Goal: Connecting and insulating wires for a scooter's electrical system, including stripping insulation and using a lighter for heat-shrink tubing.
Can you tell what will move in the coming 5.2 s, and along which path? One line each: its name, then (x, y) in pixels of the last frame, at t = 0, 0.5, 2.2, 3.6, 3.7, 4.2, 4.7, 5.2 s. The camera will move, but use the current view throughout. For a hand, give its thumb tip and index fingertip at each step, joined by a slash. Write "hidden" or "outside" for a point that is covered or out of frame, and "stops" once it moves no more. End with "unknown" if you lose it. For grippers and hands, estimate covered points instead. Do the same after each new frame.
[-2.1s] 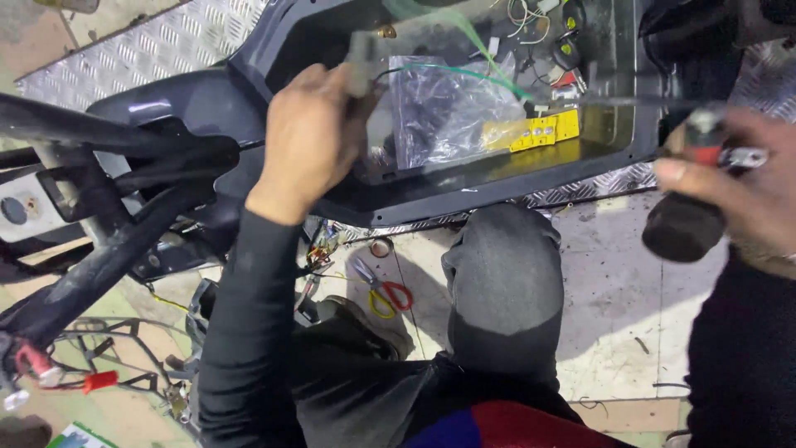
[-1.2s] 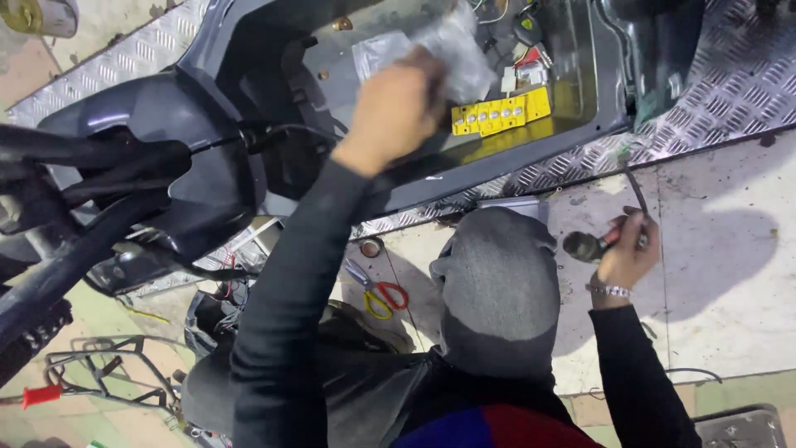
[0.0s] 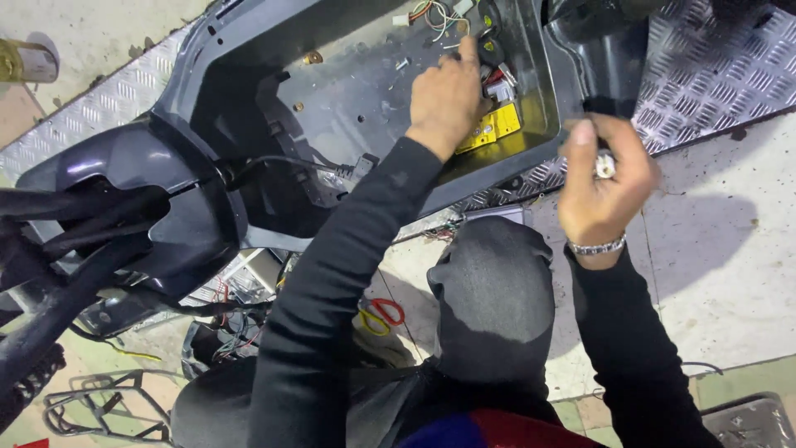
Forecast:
yellow terminal block with screws: (480, 132) (480, 132) (480, 132) (480, 132) (480, 132) (480, 132) (474, 137) (585, 218)
red lighter with metal top: (604, 164) (574, 160) hidden (530, 103) (524, 102) (499, 101) (577, 159) (661, 221)
black and green key fob: (490, 49) (490, 49) (555, 234) hidden hidden hidden hidden hidden
wire bundle with white connectors: (433, 17) outside (400, 248) hidden hidden hidden hidden hidden
small metal screws: (402, 63) (402, 63) (402, 63) (402, 63) (402, 63) (402, 63) (439, 130) hidden
left hand: (473, 93)/(462, 43) (453, 42)/outside (404, 263)/(404, 246) (439, 66)/(433, 54) (455, 37)/(452, 30) (424, 75)/(436, 54) (448, 116)/(470, 97) (465, 133)/(466, 123)
right hand: (580, 128)/(572, 122) (554, 119)/(558, 119) (579, 266)/(588, 250) (541, 100)/(536, 81) (531, 91)/(527, 76) (504, 108)/(505, 83) (508, 143)/(516, 107) (607, 252)/(604, 194)

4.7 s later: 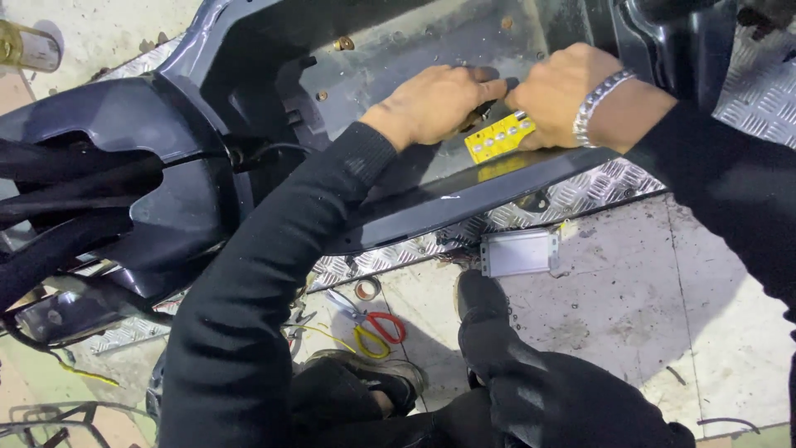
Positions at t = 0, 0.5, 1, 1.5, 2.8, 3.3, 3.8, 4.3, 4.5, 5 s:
yellow terminal block with screws: (500, 137) (628, 218) hidden hidden hidden hidden hidden hidden hidden hidden
flat yellow plastic cover: (529, 116) (529, 116) (529, 116) (529, 116) (625, 272) hidden hidden hidden hidden hidden
red lighter with metal top: (615, 153) (714, 217) (620, 232) (545, 244) (686, 304) (553, 250) (476, 220) (475, 221) (478, 223) (477, 228)
left hand: (472, 115)/(496, 95) (505, 119)/(505, 110) (457, 195)/(445, 189) (475, 286)/(479, 271) (419, 316)/(437, 305) (430, 276)/(433, 265) (411, 90)/(410, 63) (480, 71)/outside (480, 87)/(486, 23) (444, 88)/(457, 42)
right hand: (536, 143)/(542, 106) (654, 255)/(645, 192) (461, 182)/(477, 181) (514, 236)/(530, 242) (616, 286)/(596, 244) (454, 214)/(459, 208) (460, 221)/(462, 210) (463, 227)/(466, 213) (464, 229)/(466, 218) (462, 233)/(468, 226)

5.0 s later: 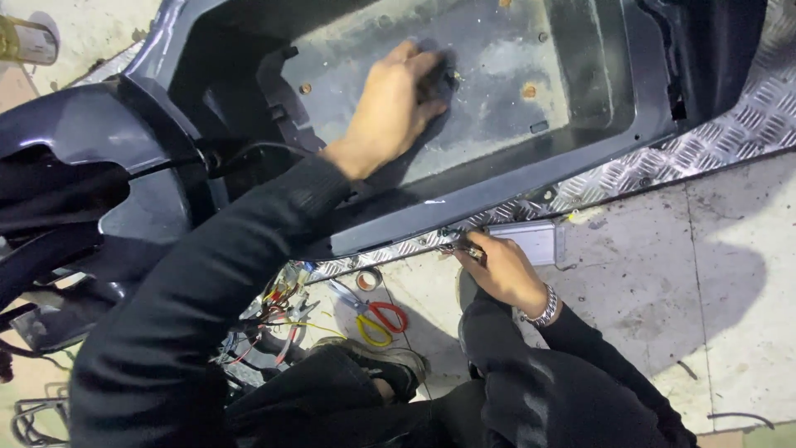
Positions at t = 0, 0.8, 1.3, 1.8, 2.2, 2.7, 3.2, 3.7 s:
red lighter with metal top: (474, 251) (477, 248) (481, 251) (500, 237) (501, 239) (493, 228) (452, 229) (420, 266)
left hand: (433, 113)/(445, 65) (453, 80)/(454, 76) (442, 96)/(475, 67) (468, 83)/(467, 72) (475, 63)/(480, 49) (430, 242)/(432, 240) (423, 255)/(425, 246) (443, 292)/(462, 295)
right hand: (459, 257)/(466, 248) (462, 253)/(468, 245) (467, 257)/(468, 245) (490, 240)/(492, 225) (488, 244)/(490, 228) (482, 233)/(487, 211) (449, 236)/(447, 212) (449, 287)/(453, 276)

